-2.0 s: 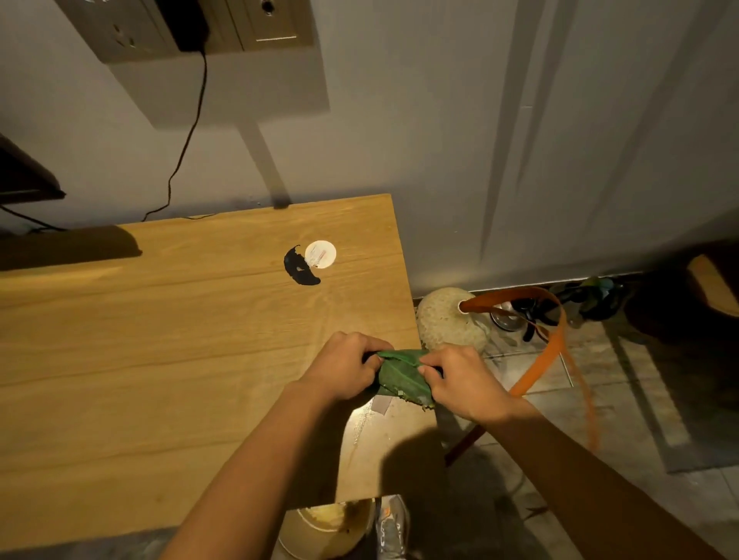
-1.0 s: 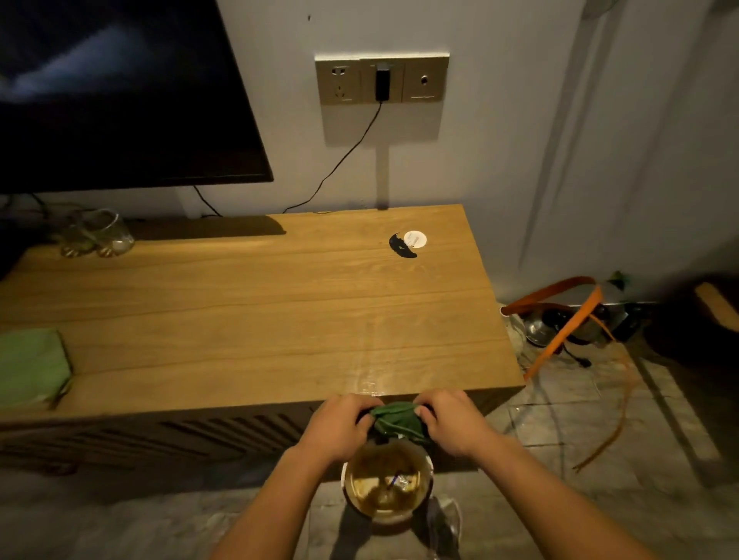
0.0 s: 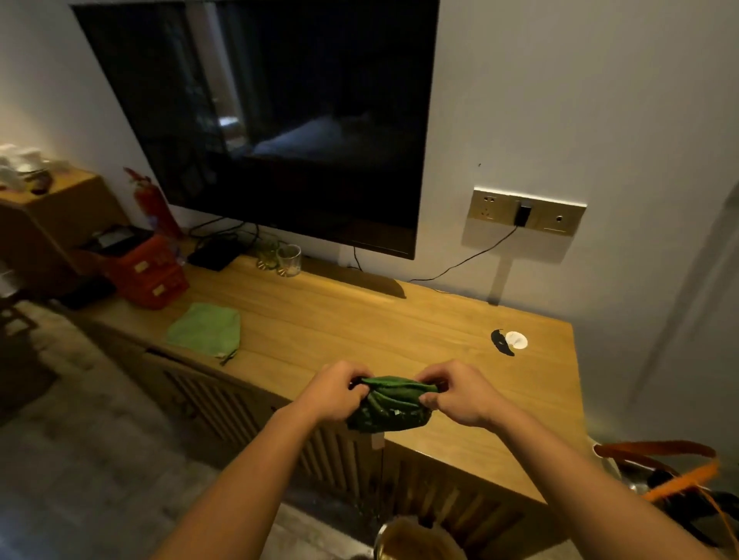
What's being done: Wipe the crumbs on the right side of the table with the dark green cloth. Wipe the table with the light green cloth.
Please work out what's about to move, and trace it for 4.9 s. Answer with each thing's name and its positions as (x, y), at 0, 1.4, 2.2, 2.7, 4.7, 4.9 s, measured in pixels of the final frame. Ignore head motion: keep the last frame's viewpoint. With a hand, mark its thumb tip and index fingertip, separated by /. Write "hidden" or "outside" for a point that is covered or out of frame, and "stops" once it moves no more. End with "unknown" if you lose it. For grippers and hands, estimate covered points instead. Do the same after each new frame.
dark green cloth: (390, 403) (209, 324) (226, 285) (245, 276) (238, 296) (238, 296)
light green cloth: (207, 330) (207, 330) (207, 330) (207, 330) (220, 531) (275, 471)
left hand: (367, 384)/(377, 379) (164, 302)/(176, 297) (197, 261)/(207, 258) (216, 254)/(227, 253) (207, 505)/(226, 505) (257, 448)/(274, 456)
right hand: (421, 396)/(410, 389) (199, 296)/(196, 297) (227, 264)/(226, 261) (243, 262)/(242, 257) (225, 529)/(237, 519) (277, 485)/(279, 465)

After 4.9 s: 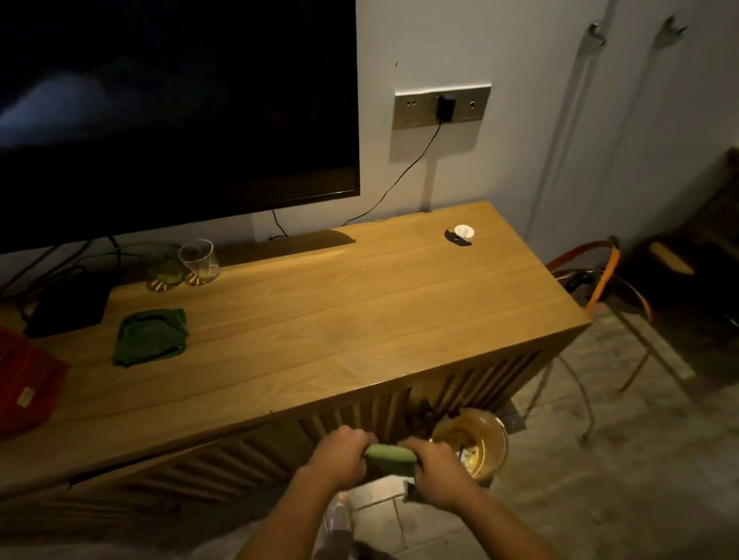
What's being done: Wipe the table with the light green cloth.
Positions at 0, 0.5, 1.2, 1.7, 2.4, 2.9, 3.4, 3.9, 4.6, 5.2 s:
light green cloth: (390, 461) (383, 349) (392, 351) (393, 341) (382, 291) (367, 243) (365, 233) (391, 274) (439, 342) (413, 271)
left hand: (363, 456)/(380, 449) (382, 389)/(371, 354) (385, 358)/(377, 359) (387, 358)/(375, 338) (373, 301)/(365, 290) (361, 243)/(355, 234) (360, 234)/(354, 222) (384, 273)/(376, 259) (426, 347)/(416, 326) (403, 274)/(398, 259)
right hand: (414, 466)/(394, 451) (392, 378)/(390, 352) (396, 386)/(400, 357) (394, 359)/(398, 341) (384, 302)/(390, 283) (369, 246)/(374, 232) (365, 233)/(370, 219) (392, 274)/(396, 257) (436, 349)/(439, 326) (414, 276)/(418, 259)

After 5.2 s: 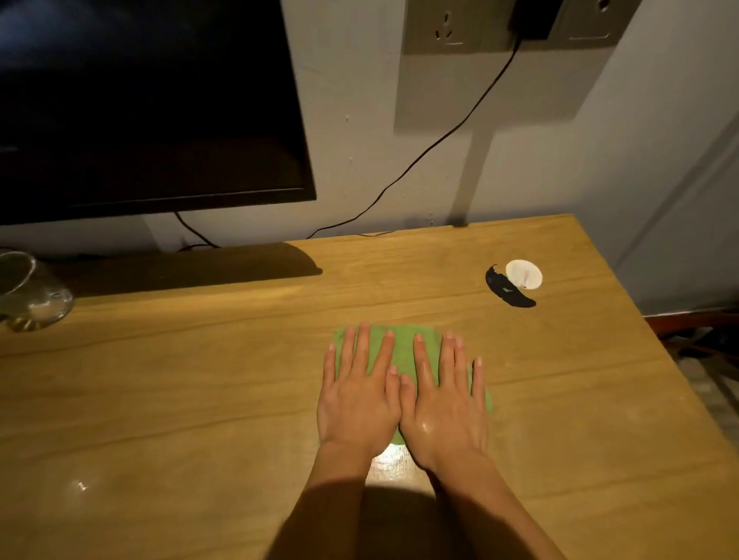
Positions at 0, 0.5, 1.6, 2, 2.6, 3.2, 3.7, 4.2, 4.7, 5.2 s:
light green cloth: (406, 380) (401, 265) (494, 547) (494, 543) (444, 321) (432, 257) (459, 326) (562, 519) (573, 517) (520, 346)
left hand: (390, 367)/(386, 329) (391, 252)/(386, 230) (487, 545)/(463, 475) (477, 533)/(457, 467) (433, 306)/(422, 275) (423, 244)/(414, 222) (450, 315)/(434, 284) (554, 511)/(526, 448) (562, 504)/(532, 443) (509, 332)/(494, 299)
right hand: (410, 376)/(426, 335) (403, 259)/(416, 232) (497, 541)/(499, 480) (494, 531)/(506, 466) (449, 309)/(457, 276) (436, 246)/(443, 221) (463, 316)/(470, 283) (575, 514)/(562, 445) (584, 509)/(570, 441) (527, 334)/(527, 298)

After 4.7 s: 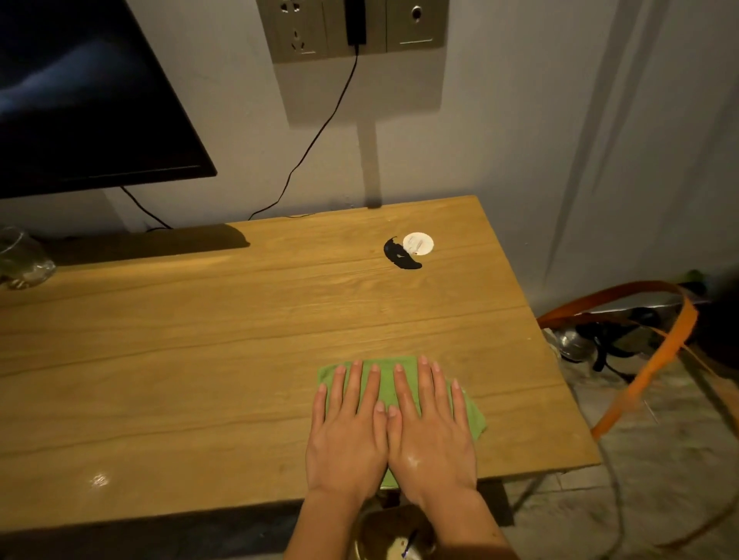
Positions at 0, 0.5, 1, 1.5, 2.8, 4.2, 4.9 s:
light green cloth: (393, 416) (392, 295) (397, 239) (397, 230) (461, 474) (441, 239) (437, 225)
left hand: (384, 405)/(374, 363) (382, 284)/(377, 259) (389, 226)/(385, 207) (388, 217)/(384, 200) (454, 485)/(438, 427) (428, 227)/(419, 207) (424, 214)/(418, 210)
right hand: (395, 404)/(404, 360) (396, 284)/(405, 258) (400, 227)/(406, 208) (399, 220)/(404, 201) (468, 477)/(479, 424) (439, 224)/(442, 203) (435, 210)/(439, 189)

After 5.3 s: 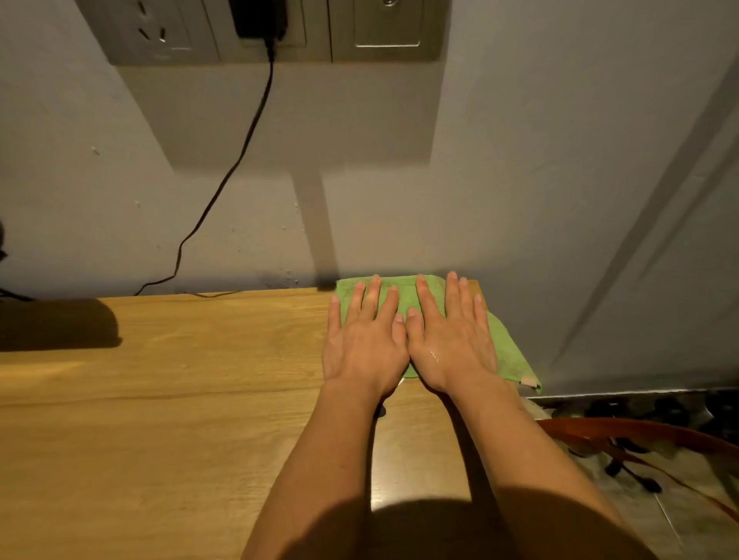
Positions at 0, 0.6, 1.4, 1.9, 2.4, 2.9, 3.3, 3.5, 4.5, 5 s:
light green cloth: (416, 327) (449, 539) outside outside (459, 334) (459, 331) (496, 502) outside hidden hidden
left hand: (398, 313)/(391, 282) (418, 531)/(408, 456) outside outside/(480, 502) (461, 329)/(448, 291) (459, 323)/(449, 286) (498, 503)/(479, 431) outside unknown
right hand: (415, 310)/(425, 274) (447, 525)/(460, 445) outside outside/(542, 487) (474, 323)/(486, 287) (473, 319)/(484, 287) (512, 488)/(524, 426) outside unknown

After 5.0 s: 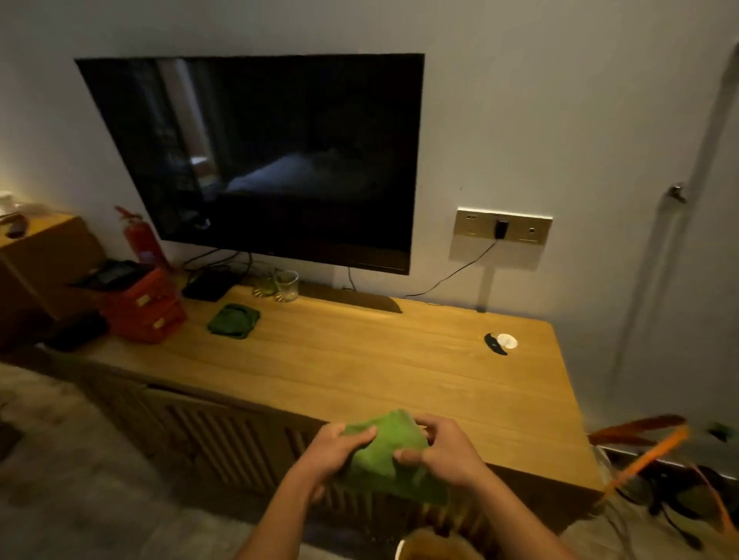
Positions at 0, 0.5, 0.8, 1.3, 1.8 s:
light green cloth: (389, 456) (178, 441) (177, 392) (207, 356) (204, 349)
left hand: (380, 439)/(382, 445) (181, 396)/(168, 409) (177, 349)/(161, 358) (196, 345)/(191, 324) (230, 355)/(223, 338)
right hand: (393, 461)/(400, 422) (203, 427)/(209, 415) (181, 378)/(195, 374) (222, 349)/(230, 350) (281, 343)/(294, 342)

